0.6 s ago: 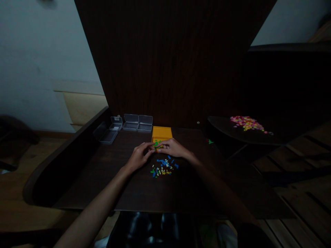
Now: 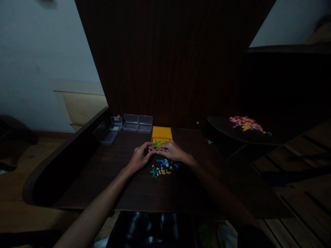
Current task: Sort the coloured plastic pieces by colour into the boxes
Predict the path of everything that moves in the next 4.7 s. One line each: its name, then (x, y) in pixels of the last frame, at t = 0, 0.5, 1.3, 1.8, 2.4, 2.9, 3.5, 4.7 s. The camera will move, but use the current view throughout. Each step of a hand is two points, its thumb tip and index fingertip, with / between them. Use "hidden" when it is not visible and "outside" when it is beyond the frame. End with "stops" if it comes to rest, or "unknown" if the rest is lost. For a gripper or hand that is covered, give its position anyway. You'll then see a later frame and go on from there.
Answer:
left hand: (154, 152)/(154, 145) (152, 151)/(153, 150) stops
right hand: (157, 153)/(155, 152) (169, 145)/(168, 145) (174, 145)/(169, 146) unknown

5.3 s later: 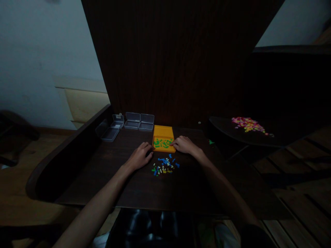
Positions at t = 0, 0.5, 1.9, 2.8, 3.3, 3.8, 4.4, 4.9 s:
small green plastic piece: (153, 169) (153, 169) hidden hidden hidden hidden (151, 162) (152, 164)
left hand: (153, 152)/(154, 151) (153, 153)/(155, 151) (149, 170)/(153, 169) (154, 167)/(154, 168) (154, 164)/(153, 167) (151, 164)/(149, 165) (151, 158)/(149, 161) (146, 165)/(149, 164)
right hand: (175, 145)/(169, 145) (176, 145)/(170, 144) (163, 173)/(159, 172) (167, 166)/(164, 167) (159, 169)/(157, 168) (156, 167)/(156, 166) (157, 167)/(156, 167) (164, 173)/(161, 171)

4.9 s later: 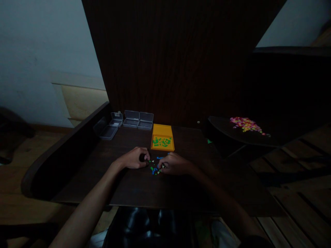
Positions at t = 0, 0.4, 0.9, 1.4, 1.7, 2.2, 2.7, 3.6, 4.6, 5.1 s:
small green plastic piece: (151, 163) hidden hidden hidden (151, 165) (151, 165) (150, 164) (152, 153) (160, 144) hidden
small green plastic piece: (153, 169) (153, 169) (156, 168) (167, 146) hidden hidden hidden hidden hidden hidden
left hand: (145, 163)/(148, 162) (151, 170)/(151, 164) (152, 168)/(150, 164) (151, 168)/(150, 165) (150, 168)/(150, 165) (147, 167)/(150, 166) (146, 165)/(148, 164) (152, 154)/(151, 153) (159, 147)/(159, 146) (157, 147)/(159, 146)
right hand: (163, 171)/(160, 170) (162, 171)/(160, 171) (160, 170)/(159, 168) (169, 149)/(167, 148) (173, 146)/(170, 146) (164, 154)/(160, 154) (156, 165)/(154, 165) (172, 144)/(171, 145) (173, 143)/(171, 145) (171, 144)/(168, 144)

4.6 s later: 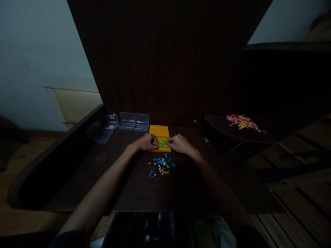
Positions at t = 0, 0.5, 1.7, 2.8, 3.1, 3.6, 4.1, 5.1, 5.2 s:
left hand: (156, 148)/(156, 147) (154, 148)/(156, 147) (156, 147)/(158, 144) (152, 175)/(154, 176) (150, 178)/(153, 179) stops
right hand: (170, 144)/(167, 145) (168, 144)/(165, 145) (166, 145)/(161, 144) (160, 177)/(156, 177) (161, 180)/(158, 181) (173, 167)/(171, 168) stops

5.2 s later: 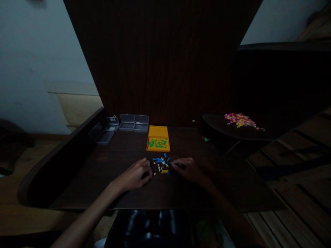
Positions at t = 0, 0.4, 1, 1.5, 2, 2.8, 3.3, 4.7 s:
left hand: (150, 176)/(151, 178) (152, 172)/(152, 174) (153, 147)/(153, 150) (150, 144)/(153, 144) (155, 163)/(158, 163) (155, 171)/(161, 171) (156, 173)/(162, 171) (157, 170)/(160, 170)
right hand: (173, 165)/(171, 166) (173, 166)/(170, 167) (173, 166)/(170, 167) (173, 165)/(171, 167) (170, 168)/(165, 166) (171, 171)/(163, 166) (173, 171)/(166, 169) (180, 164)/(175, 162)

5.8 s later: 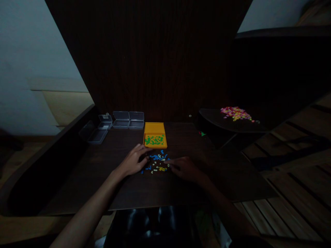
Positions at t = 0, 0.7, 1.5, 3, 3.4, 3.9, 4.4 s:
left hand: (148, 158)/(153, 151) (141, 153)/(147, 147) (151, 164)/(160, 157) (156, 174)/(162, 166) (147, 152)/(149, 144) (145, 148)/(144, 138) (148, 146)/(148, 139)
right hand: (172, 168)/(163, 163) (167, 168)/(159, 163) (168, 168)/(162, 163) (169, 167)/(164, 162) (172, 158)/(167, 156) (167, 149)/(165, 139) (168, 144)/(166, 137)

